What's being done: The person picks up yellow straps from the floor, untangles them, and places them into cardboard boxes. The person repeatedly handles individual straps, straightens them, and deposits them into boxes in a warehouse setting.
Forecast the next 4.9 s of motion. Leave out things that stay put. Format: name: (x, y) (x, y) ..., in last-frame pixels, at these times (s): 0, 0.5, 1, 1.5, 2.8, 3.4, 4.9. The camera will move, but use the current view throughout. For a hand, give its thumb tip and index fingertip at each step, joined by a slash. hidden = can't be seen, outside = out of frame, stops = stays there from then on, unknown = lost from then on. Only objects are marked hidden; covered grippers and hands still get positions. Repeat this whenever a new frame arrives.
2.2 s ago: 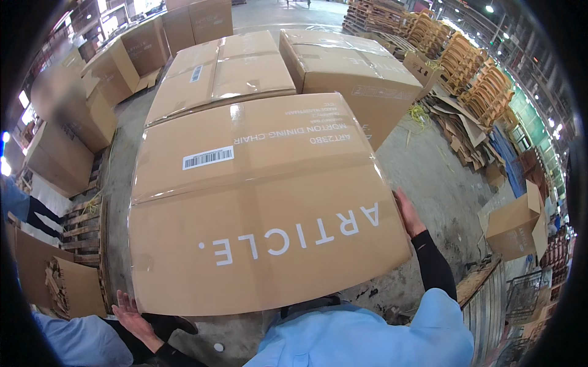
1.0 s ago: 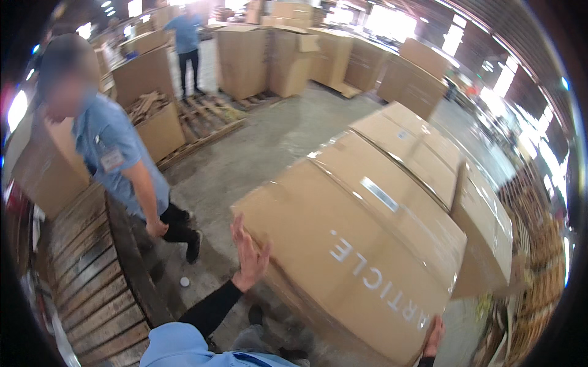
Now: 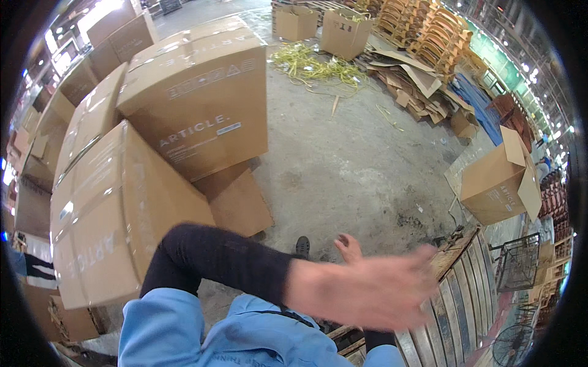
yellow plastic strap: hidden hidden hidden hidden hidden (277, 61) outside
left hand: (394, 304)/(406, 299) (439, 119)/(447, 108) (321, 105)/(317, 103) (236, 22)/(224, 24) (265, 66)/(259, 71) (262, 61)/(259, 66) (289, 8)/(292, 8)
right hand: (336, 242)/(341, 235) (392, 276)/(390, 280) (365, 123)/(368, 128) (332, 84)/(333, 88) (301, 71)/(305, 75) (267, 58)/(266, 60) outside/(309, 0)

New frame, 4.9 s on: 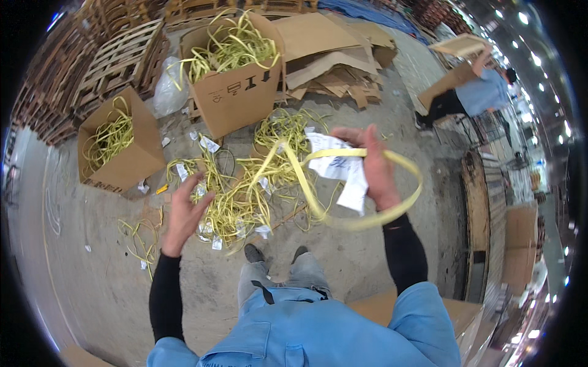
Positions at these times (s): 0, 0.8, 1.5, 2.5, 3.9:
yellow plastic strap: (354, 154) (300, 341) (301, 365) (144, 282) (134, 259)
white paper label: (338, 167) (291, 328) (156, 132) hidden hidden
left hand: (212, 198)/(202, 179) (288, 307)/(296, 304) (173, 143)/(166, 136) (121, 126)/(135, 127) (151, 216)/(152, 189)
right hand: (373, 128)/(334, 138) (319, 348)/(310, 335) outside outside (136, 271)/(139, 254)

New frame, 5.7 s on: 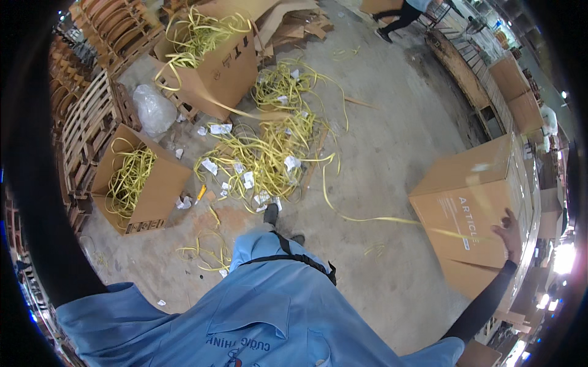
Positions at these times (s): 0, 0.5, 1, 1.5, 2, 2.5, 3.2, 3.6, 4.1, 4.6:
yellow plastic strap: (331, 197) (345, 188) (336, 193) (325, 201) (316, 208) (293, 165) (303, 205) (291, 230) (284, 256) (279, 256)
right hand: (495, 228)/(506, 211) (369, 166)/(369, 153) (357, 198)/(358, 179) (319, 221)/(326, 195) (316, 222)/(321, 218) (345, 259)/(354, 218) (306, 221)/(306, 210) (296, 247)/(300, 243) (288, 270)/(295, 268) (283, 269)/(290, 266)

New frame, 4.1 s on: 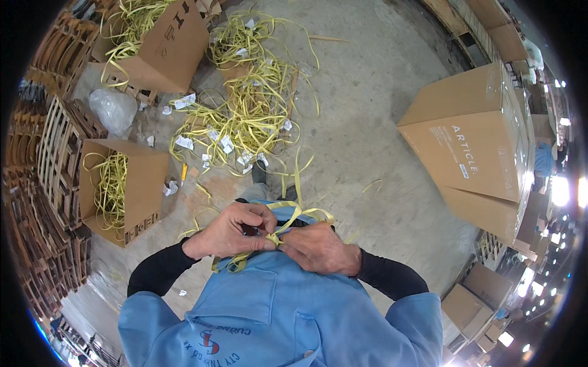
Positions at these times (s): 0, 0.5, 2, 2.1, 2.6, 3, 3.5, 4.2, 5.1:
yellow plastic strap: (276, 237) (271, 238) (271, 211) (266, 214) (262, 228) (263, 230) (263, 237) (267, 233) (275, 223)
left hand: (274, 249)/(261, 240) (272, 252)/(257, 247) (272, 226)/(264, 227) (268, 226)/(260, 227) (254, 237)/(235, 238) (259, 240)/(251, 239) (258, 247)/(253, 247) (263, 242)/(255, 240) (269, 231)/(253, 230)
right hand: (285, 249)/(291, 246) (279, 251)/(285, 246) (275, 241)/(277, 237) (274, 237)/(275, 231) (269, 239)/(264, 231) (279, 239)/(282, 239) (274, 249)/(278, 248) (278, 246)/(277, 241) (287, 237)/(282, 228)

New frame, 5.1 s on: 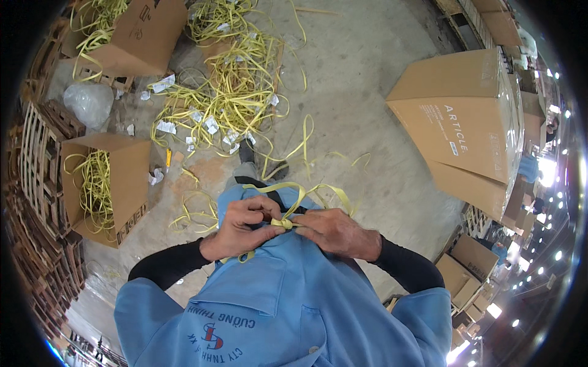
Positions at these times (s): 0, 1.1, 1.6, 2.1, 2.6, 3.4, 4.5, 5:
yellow plastic strap: (286, 221) (283, 223) (285, 212) (287, 201) (319, 174) (346, 203) (320, 55) (227, 131)
left hand: (281, 232)/(264, 231) (277, 230)/(263, 234) (280, 222)/(267, 223) (294, 217)/(276, 209) (312, 199)/(304, 186) (227, 192)/(217, 196) unknown
right hand: (299, 234)/(293, 225) (289, 239)/(291, 234) (287, 229)/(286, 222) (297, 223)/(299, 218) (327, 162)/(313, 163) (446, 183)/(442, 186) (467, 151)/(466, 155) (477, 122)/(478, 134)

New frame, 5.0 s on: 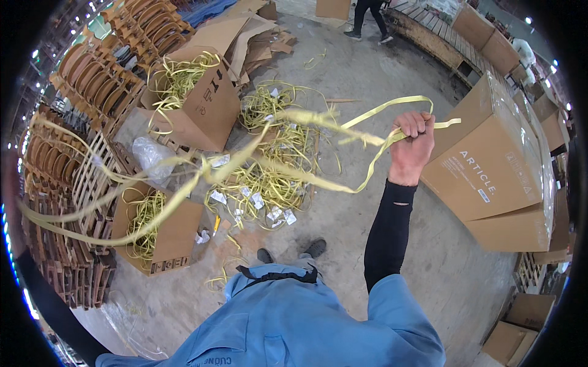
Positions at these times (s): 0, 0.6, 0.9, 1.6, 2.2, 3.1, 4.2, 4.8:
yellow plastic strap: (248, 151) (245, 233) (241, 231) (153, 272) (172, 280) (197, 270) (190, 269) (193, 267)
yellow utility knife: (217, 224) (217, 224) (217, 224) (217, 224) (217, 224) (217, 224) (186, 259) (188, 259)
right hand: (433, 116)/(428, 120) (278, 150)/(273, 165) (297, 164)/(294, 176) (177, 269)/(174, 262) (171, 280)/(173, 277) (189, 245)/(188, 243) (192, 260)/(187, 260) (194, 261)/(186, 260)

